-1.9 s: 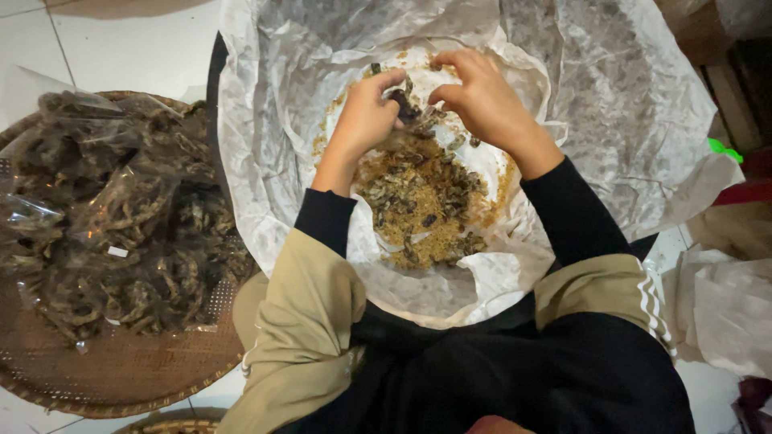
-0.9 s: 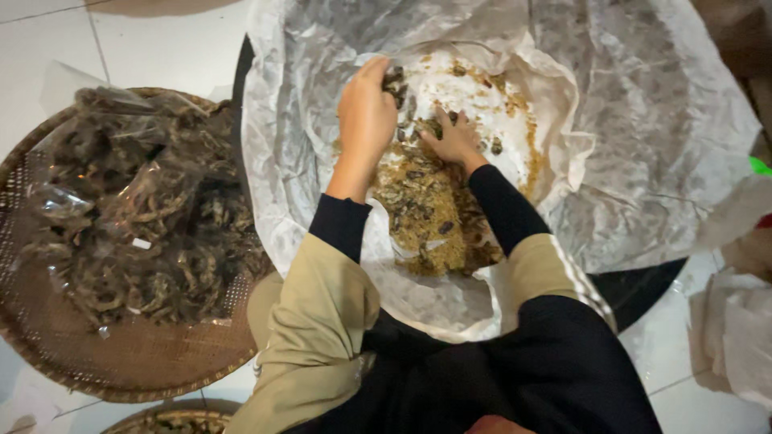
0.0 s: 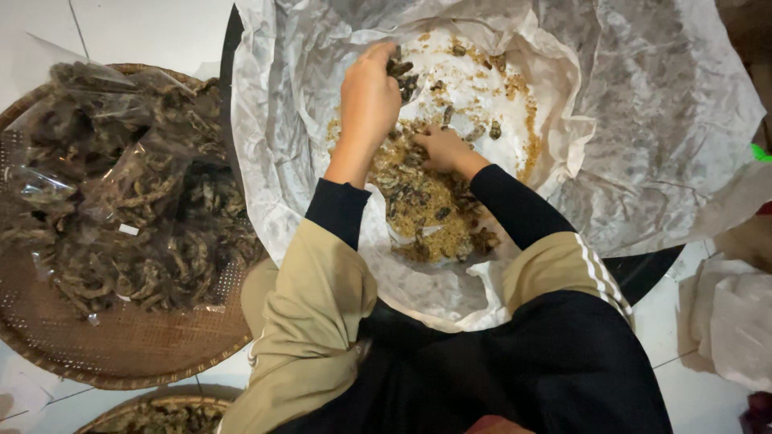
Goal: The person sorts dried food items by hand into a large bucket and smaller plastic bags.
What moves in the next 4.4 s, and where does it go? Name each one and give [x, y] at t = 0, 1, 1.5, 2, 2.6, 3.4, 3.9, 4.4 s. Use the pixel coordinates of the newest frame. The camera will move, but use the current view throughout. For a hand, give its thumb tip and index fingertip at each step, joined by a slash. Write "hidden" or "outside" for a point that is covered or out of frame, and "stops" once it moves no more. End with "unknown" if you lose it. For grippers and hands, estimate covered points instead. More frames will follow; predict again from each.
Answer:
clear plastic bag of dried food: [401, 80] [413, 92] [411, 97] [430, 105] [419, 108] [423, 106] [445, 117] [457, 128]
handful of dried food strips: [420, 147] [490, 31] [420, 66] [443, 79] [433, 72] [436, 80] hidden hidden
left hand: [381, 78]/[391, 43] [397, 79]/[406, 45] [409, 78]/[415, 51] [419, 87]/[422, 3] [418, 72]/outside [409, 66]/outside [412, 83]/[420, 6] [434, 94]/[441, 26]
right hand: [424, 165]/[413, 137] [485, 39]/[498, 22] [429, 96]/[424, 77] [478, 60]/[476, 31] [459, 68]/[464, 68] [469, 88]/[472, 75] [488, 104]/[489, 99] [509, 116]/[501, 111]

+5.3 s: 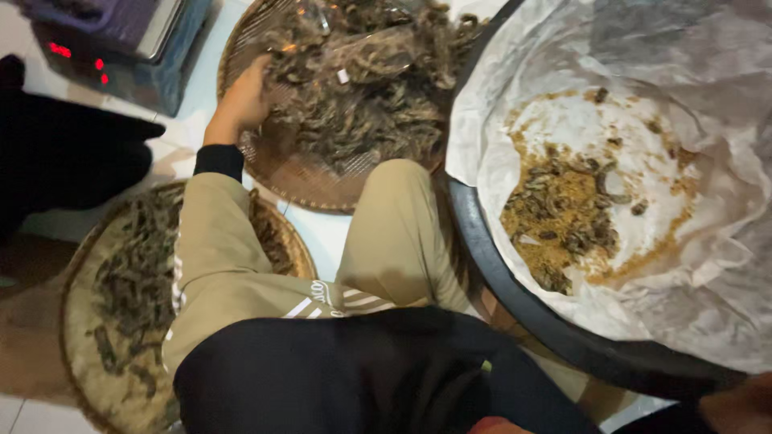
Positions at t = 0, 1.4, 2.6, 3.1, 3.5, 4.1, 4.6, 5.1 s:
small clear plastic bag: hidden outside outside [703, 263] [692, 269] [654, 190] [671, 227] [635, 143]
left hand: [263, 94]/[272, 51] outside/[742, 418] outside [756, 259]/[768, 247] [744, 267]/outside [719, 146]/[740, 133] [723, 220]/outside [662, 108]/[698, 95]
right hand: [734, 312]/[771, 320] outside outside outside outside [700, 213]/[705, 192] [701, 218]/[738, 190] [716, 211]/[730, 199]

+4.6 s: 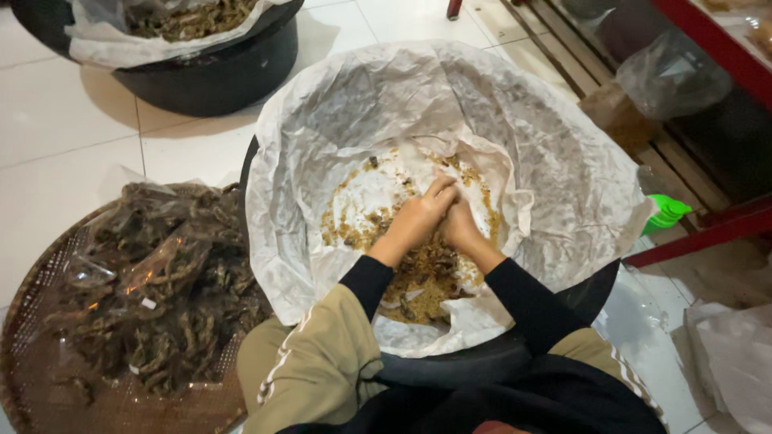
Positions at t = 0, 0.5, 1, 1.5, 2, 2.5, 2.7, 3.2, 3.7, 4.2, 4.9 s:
small clear plastic bag: [437, 223] [370, 197] [375, 187] [378, 188] [393, 191] [405, 202] [407, 208] [402, 215] [381, 205] hidden hidden
small bunch of dried food pieces: hidden hidden hidden hidden [395, 244] [418, 177] [410, 186] hidden hidden hidden hidden
left hand: [437, 208]/[453, 190] [351, 178]/[360, 159] [356, 168]/[359, 140] [364, 167]/[370, 144] [381, 169]/[385, 147] [393, 192]/[401, 172] [396, 197]/[404, 181] [389, 200]/[398, 181] [360, 183]/[357, 160] [365, 183]/[362, 158] [366, 186]/[363, 161]
right hand: [436, 210]/[432, 184] [451, 191]/[450, 178] [388, 215]/[403, 195] [383, 272]/[362, 246] [412, 259]/[395, 247] [412, 187]/[406, 171] [407, 204]/[402, 187] [413, 183]/[420, 169] [427, 249]/[451, 237] [405, 263]/[395, 248] [404, 322]/[389, 316]

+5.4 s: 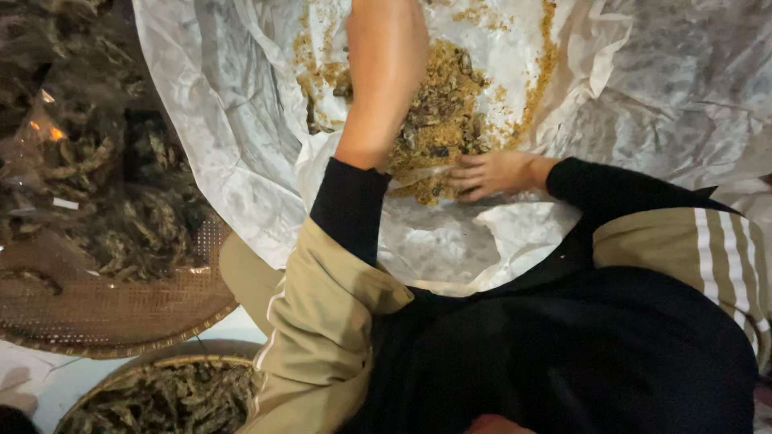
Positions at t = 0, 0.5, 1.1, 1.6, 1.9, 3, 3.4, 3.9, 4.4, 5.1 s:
small clear plastic bag: hidden hidden hidden hidden [348, 83] [461, 52] [456, 45] [471, 38] [445, 19] [352, 51]
left hand: outside/[401, 2] [413, 5]/[409, 15] [411, 2]/[408, 13] outside outside [446, 6]/outside [440, 10]/outside [451, 13]/outside outside outside
right hand: [488, 191]/[451, 197] [454, 177]/[444, 166] [440, 176]/[434, 170] [470, 178]/[461, 173] [414, 162]/[381, 108] [483, 3]/outside outside [493, 2]/outside outside [416, 66]/[427, 30]

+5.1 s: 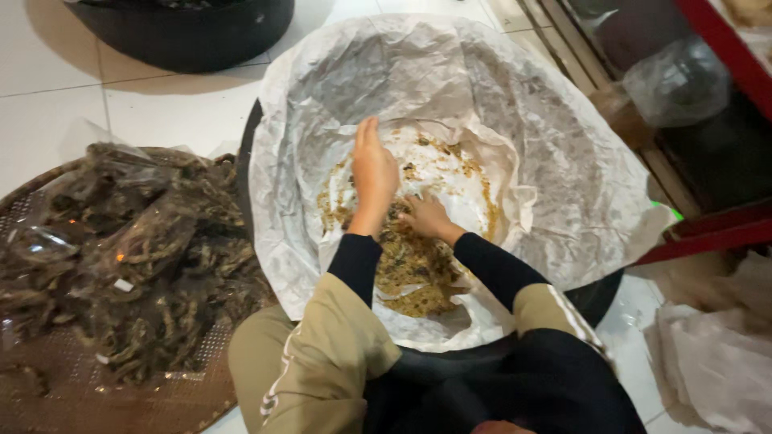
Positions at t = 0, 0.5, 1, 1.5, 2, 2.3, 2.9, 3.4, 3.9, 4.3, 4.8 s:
small clear plastic bag: [357, 199] [351, 206] [345, 205] [381, 210] [375, 175] [343, 199] [346, 198] [344, 198] [353, 200] [366, 205] [423, 191]
curved dried food piece: hidden hidden hidden hidden hidden hidden hidden hidden [436, 213] [462, 179] [437, 180]
left hand: [377, 148]/[371, 119] [376, 148]/[372, 119] [371, 150]/[369, 122] [422, 172]/[434, 147] [362, 154]/[362, 123] [366, 157]/[361, 125] [367, 158]/[363, 130] [366, 152]/[365, 122] [378, 155]/[379, 125] [398, 172]/[402, 143] [417, 177]/[427, 155]
right hand: [400, 216]/[407, 195] [371, 261]/[362, 235] [383, 242]/[381, 246] [491, 145]/[510, 133] [449, 165]/[451, 157] [416, 229]/[418, 208] [427, 248]/[421, 212] [430, 190]/[432, 180] [432, 216]/[433, 211] [454, 186]/[456, 181] [447, 188]/[449, 165]

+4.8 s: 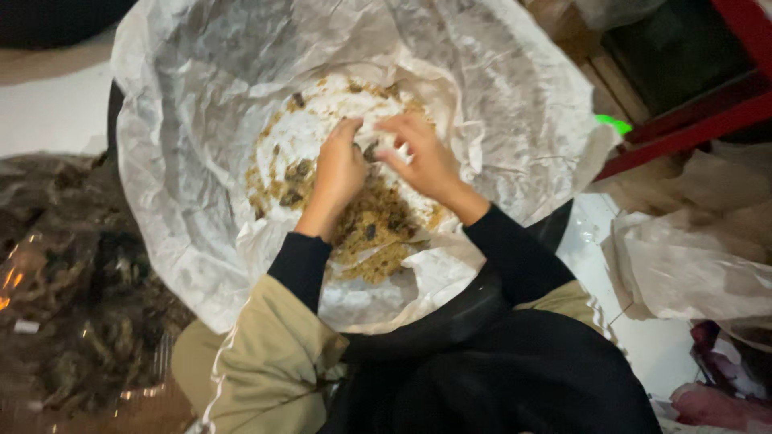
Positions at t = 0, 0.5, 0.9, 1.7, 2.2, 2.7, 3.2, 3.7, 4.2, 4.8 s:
small clear plastic bag: [362, 163] [256, 210] [253, 200] [249, 181] [254, 167] [323, 151] [314, 158] [298, 136] [294, 128] [299, 129]
left hand: [352, 148]/[359, 122] [266, 141]/[263, 149] [263, 142]/[240, 116] [276, 138]/[245, 100] [278, 128]/[251, 90] [308, 134]/[308, 102] [293, 141]/[290, 109] [284, 136]/[279, 108] [282, 132]/[275, 103] [287, 132]/[278, 100]
right hand: [385, 158]/[382, 132] [358, 273]/[327, 257] [317, 210]/[313, 204] [303, 223]/[305, 220] [297, 211]/[303, 210] [331, 92]/[331, 77] [349, 133]/[344, 116] [340, 265]/[339, 260] [328, 208]/[319, 195] [368, 201]/[365, 189]

